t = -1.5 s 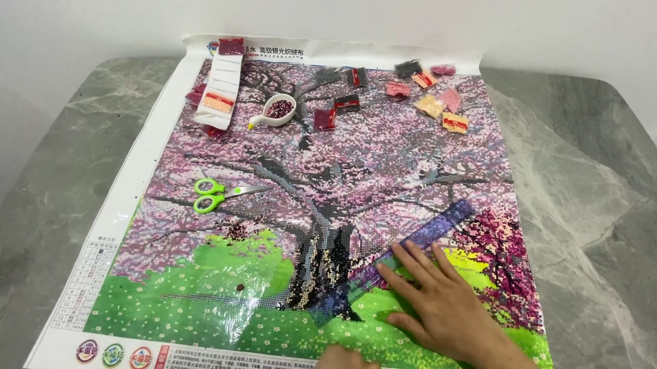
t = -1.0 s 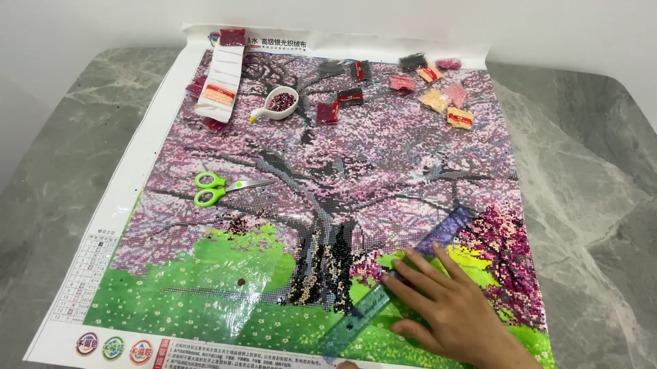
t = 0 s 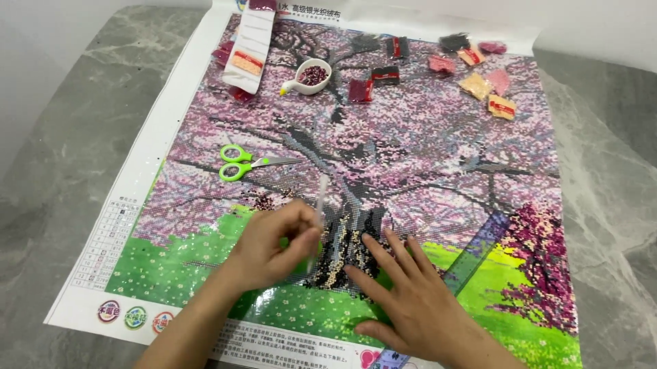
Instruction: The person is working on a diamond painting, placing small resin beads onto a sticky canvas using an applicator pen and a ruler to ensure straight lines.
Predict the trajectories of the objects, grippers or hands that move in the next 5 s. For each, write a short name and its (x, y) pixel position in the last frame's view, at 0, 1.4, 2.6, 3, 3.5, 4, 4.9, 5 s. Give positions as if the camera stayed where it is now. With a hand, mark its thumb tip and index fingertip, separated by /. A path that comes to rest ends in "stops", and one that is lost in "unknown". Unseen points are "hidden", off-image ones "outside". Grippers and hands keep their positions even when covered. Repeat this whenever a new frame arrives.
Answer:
translucent white applicator pen: (318, 220) (342, 230) (344, 232) (345, 231) (338, 237) (335, 237) (337, 229) (337, 228)
left hand: (314, 233)/(317, 242) (337, 242)/(337, 242) (338, 245)/(337, 245) (338, 246)/(337, 245) (341, 253)/(336, 245) (342, 249)/(339, 240) (343, 245)/(339, 226) (344, 244)/(339, 225)
right hand: (354, 329)/(347, 268) (343, 324)/(347, 268) (347, 317)/(354, 269) (347, 314)/(352, 272) (348, 313)/(353, 279) (352, 304)/(356, 275) stops

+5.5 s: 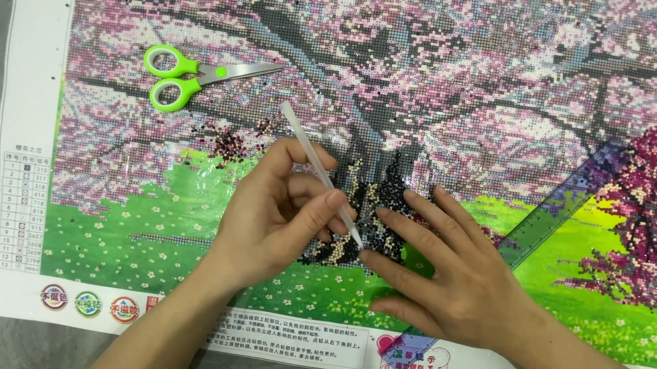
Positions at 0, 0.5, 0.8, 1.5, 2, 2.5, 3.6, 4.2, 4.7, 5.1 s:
left hand: (338, 198)/(331, 173) (341, 204)/(335, 175) (343, 205)/(337, 174) stops

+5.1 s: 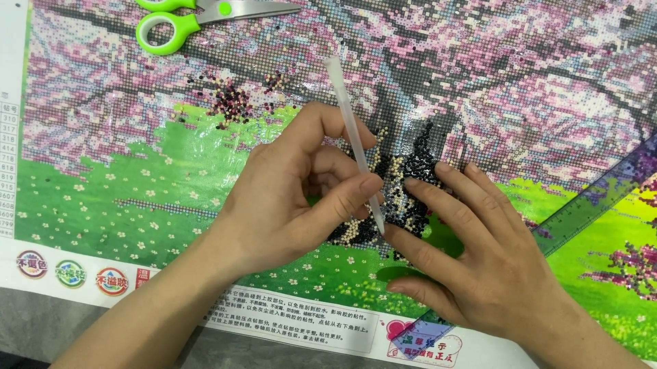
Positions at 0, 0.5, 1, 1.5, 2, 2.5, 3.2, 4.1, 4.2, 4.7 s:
translucent white applicator pen: (358, 147) (359, 147) (359, 148) (359, 148) (360, 149) (360, 148) (358, 151) (413, 147) (429, 136) (440, 136)
left hand: (377, 183)/(368, 146) (376, 184)/(369, 148) (379, 183)/(367, 149) (377, 184)/(368, 148) (376, 186)/(368, 150) (377, 185)/(369, 150) (377, 187)/(369, 153) (435, 188)/(420, 150) (456, 175)/(437, 141) (465, 166)/(448, 141)
right hand: (385, 288)/(392, 231) (386, 288)/(391, 232) (383, 283)/(391, 229) (385, 284)/(391, 229) (384, 284)/(387, 226) (388, 285)/(394, 224) (442, 269)/(452, 259) outside (655, 245)/outside (597, 243)/(604, 237)

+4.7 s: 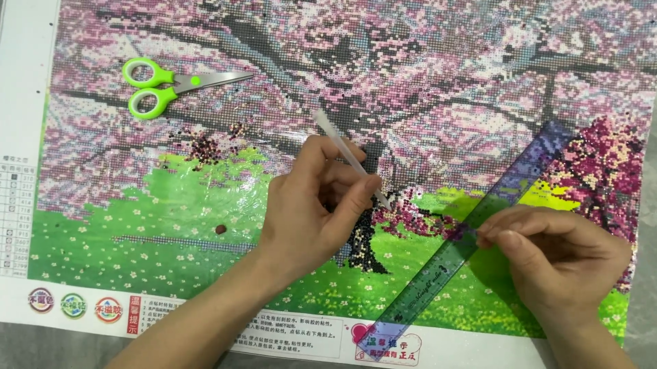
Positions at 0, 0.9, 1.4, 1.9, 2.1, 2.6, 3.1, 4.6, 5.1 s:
translucent white applicator pen: (353, 161) (362, 187) (363, 188) (361, 187) stops
left hand: (374, 181)/(360, 164) (391, 198)/(375, 183) (388, 194)/(374, 182) (387, 192)/(374, 181) (386, 191)/(372, 180) (387, 189)/(374, 181) (391, 187)/(378, 179) (386, 190)/(378, 183) (384, 188)/(374, 181)
right hand: (504, 235)/(511, 230) (467, 246)/(480, 243) (463, 247)/(475, 244) (461, 246)/(474, 244) (460, 246)/(473, 243) stops

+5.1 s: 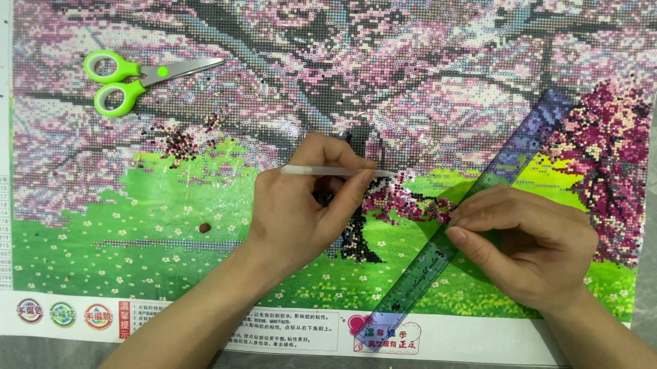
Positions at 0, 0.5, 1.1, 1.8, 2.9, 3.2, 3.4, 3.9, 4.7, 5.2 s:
translucent white applicator pen: (339, 171) (338, 172) (100, 211) (269, 193) (283, 191) (284, 190) (286, 190) (292, 204) (288, 197) (288, 187)
left hand: (366, 174)/(355, 167) (366, 175)/(356, 168) (170, 197)/(139, 187) (297, 220)/(290, 205) (313, 219)/(297, 205) (312, 217)/(290, 208) (312, 215)/(293, 205) (318, 227)/(305, 214) (316, 222)/(302, 212) (312, 209)/(301, 195)
right hand: (448, 230)/(460, 227) (448, 230)/(460, 227) (446, 253)/(450, 252) (464, 226)/(450, 220) (456, 219)/(449, 216) stops

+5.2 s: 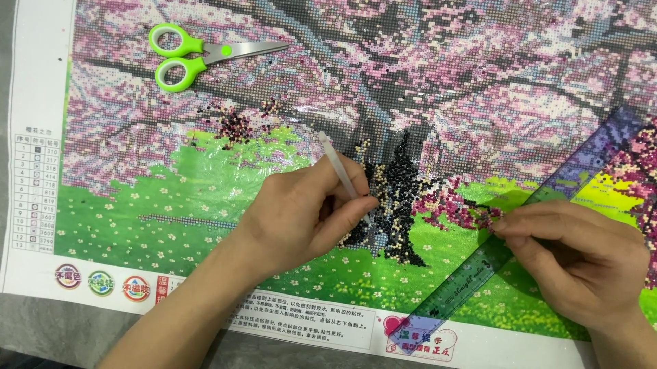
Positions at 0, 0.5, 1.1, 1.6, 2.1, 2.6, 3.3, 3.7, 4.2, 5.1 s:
translucent white applicator pen: (347, 180) (345, 174) (340, 179) (346, 203) (356, 217) (359, 222) (360, 220) (360, 217) hidden hidden
left hand: (370, 205)/(360, 190) (370, 205)/(360, 183) (368, 209)/(357, 193) (379, 222)/(365, 214) (380, 223)/(363, 224) (382, 226)/(368, 223) (384, 226)/(369, 225) (383, 224)/(368, 223) (354, 320)/(363, 302) (401, 343)/(382, 297)
right hand: (510, 230)/(503, 226) (507, 230)/(501, 224) (508, 229)/(501, 225) (510, 229)/(502, 223) (509, 228)/(502, 224) (507, 230)/(500, 224) (508, 228)/(501, 224) (507, 228)/(501, 222) (518, 241)/(507, 234) (572, 234)/(566, 185)

